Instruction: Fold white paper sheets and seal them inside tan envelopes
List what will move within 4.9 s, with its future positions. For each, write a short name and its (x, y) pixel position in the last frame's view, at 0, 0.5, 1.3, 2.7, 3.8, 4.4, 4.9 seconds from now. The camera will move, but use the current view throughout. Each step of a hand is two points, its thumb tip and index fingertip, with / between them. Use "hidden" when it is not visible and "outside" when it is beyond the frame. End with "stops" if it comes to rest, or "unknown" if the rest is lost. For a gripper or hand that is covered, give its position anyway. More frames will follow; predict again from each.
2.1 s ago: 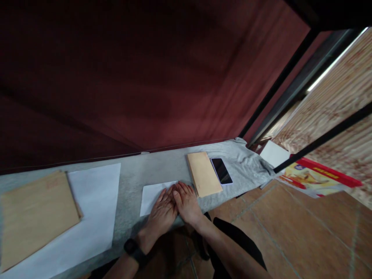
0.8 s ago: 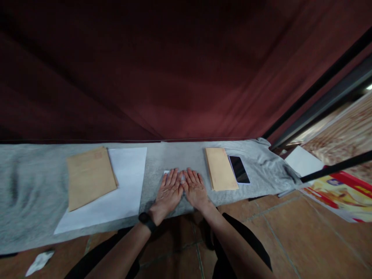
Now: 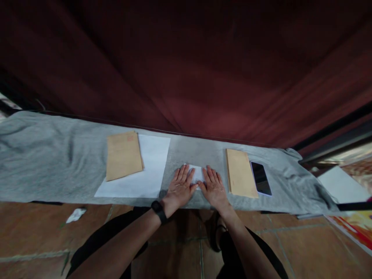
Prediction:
left hand: (196, 185)/(194, 170) (189, 183)/(187, 169) (202, 196)/(201, 178) (195, 186)/(199, 175) (189, 169)/(191, 168) (185, 173)/(185, 175) (183, 175)/(184, 169)
right hand: (201, 183)/(204, 170) (202, 184)/(205, 171) (208, 179)/(210, 168) (211, 170)/(210, 165) (207, 171)/(205, 170) (194, 176)/(191, 166) (193, 179)/(193, 169)

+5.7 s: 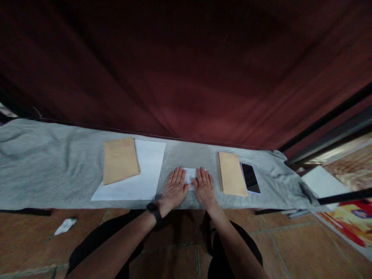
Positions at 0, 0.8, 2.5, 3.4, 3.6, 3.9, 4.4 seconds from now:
tan envelope: (120, 160) (120, 160) (127, 163) (164, 171) (167, 172) (169, 175) (171, 172)
left hand: (188, 185)/(185, 172) (181, 192)/(182, 178) (134, 174)/(123, 177) (177, 184)/(178, 159) (172, 189)/(176, 160) (177, 193)/(182, 162) (179, 188)/(184, 160)
right hand: (195, 181)/(198, 170) (180, 184)/(177, 176) (179, 176)/(179, 169) (185, 171)/(184, 170) (186, 172)/(184, 172) (188, 173)/(185, 172) (195, 173)/(194, 171)

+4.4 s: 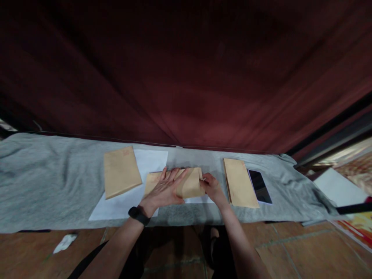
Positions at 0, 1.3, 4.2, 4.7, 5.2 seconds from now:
tan envelope: (174, 183) (168, 189) (187, 202) (185, 201) (176, 192)
left hand: (184, 201)/(188, 170) (186, 199)/(193, 175) (179, 227)/(191, 189) (177, 210)/(190, 187) (172, 202)/(185, 180)
right hand: (200, 183)/(199, 182) (191, 187)/(190, 189) unknown

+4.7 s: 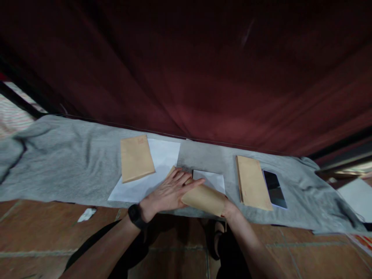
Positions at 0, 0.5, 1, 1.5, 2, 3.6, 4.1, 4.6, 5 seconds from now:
folded white paper sheet: (210, 182) (210, 182) (210, 182) (224, 185) (257, 176) (235, 173) (246, 171) (254, 172) (258, 172)
tan envelope: (197, 195) (188, 184) (177, 175) (175, 174) (174, 174) (185, 173) (188, 170) stops
left hand: (188, 202)/(202, 181) (183, 193)/(198, 173) (176, 187)/(183, 160) (171, 186)/(178, 160) (171, 187)/(176, 160) (185, 184)/(192, 160) (188, 182)/(192, 158) stops

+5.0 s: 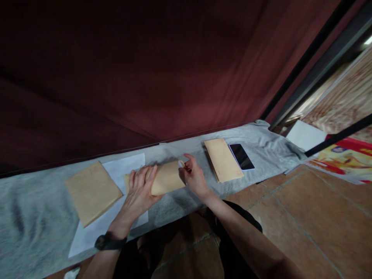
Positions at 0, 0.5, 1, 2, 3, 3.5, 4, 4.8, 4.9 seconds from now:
folded white paper sheet: (181, 164) (185, 164) (187, 174) (179, 180) hidden hidden hidden hidden hidden
tan envelope: (156, 180) (158, 178) (170, 159) (174, 161) (173, 167) stops
left hand: (163, 190)/(156, 167) (162, 190)/(157, 167) (177, 181)/(162, 172) (176, 182)/(166, 172) (170, 192)/(165, 178) (167, 192)/(165, 184) (165, 184)/(168, 177) (180, 158)/(183, 149) (181, 162)/(184, 152)
right hand: (182, 169)/(182, 158) (183, 168)/(183, 169) (190, 167)/(193, 167) (183, 178)/(185, 175) (184, 191)/(176, 180) (183, 191)/(177, 182) (181, 191)/(176, 182) (181, 188)/(175, 183) (181, 188)/(176, 185)

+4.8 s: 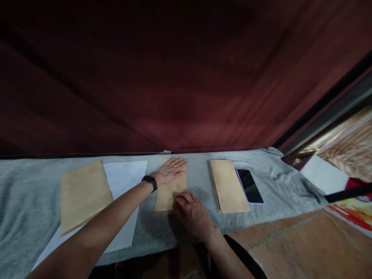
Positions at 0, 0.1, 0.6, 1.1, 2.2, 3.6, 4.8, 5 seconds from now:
left hand: (183, 173)/(188, 164) (183, 178)/(188, 168) (180, 209)/(185, 194) (183, 228)/(183, 207) (165, 219)/(174, 205) (161, 207)/(167, 206) (164, 214)/(172, 207) (177, 227)/(181, 209)
right hand: (177, 210)/(173, 202) (178, 210)/(173, 205) (187, 203)/(179, 205) (174, 204)/(169, 196) (172, 193)/(165, 191) (179, 207)/(177, 208) (179, 226)/(180, 210) (182, 226)/(180, 210)

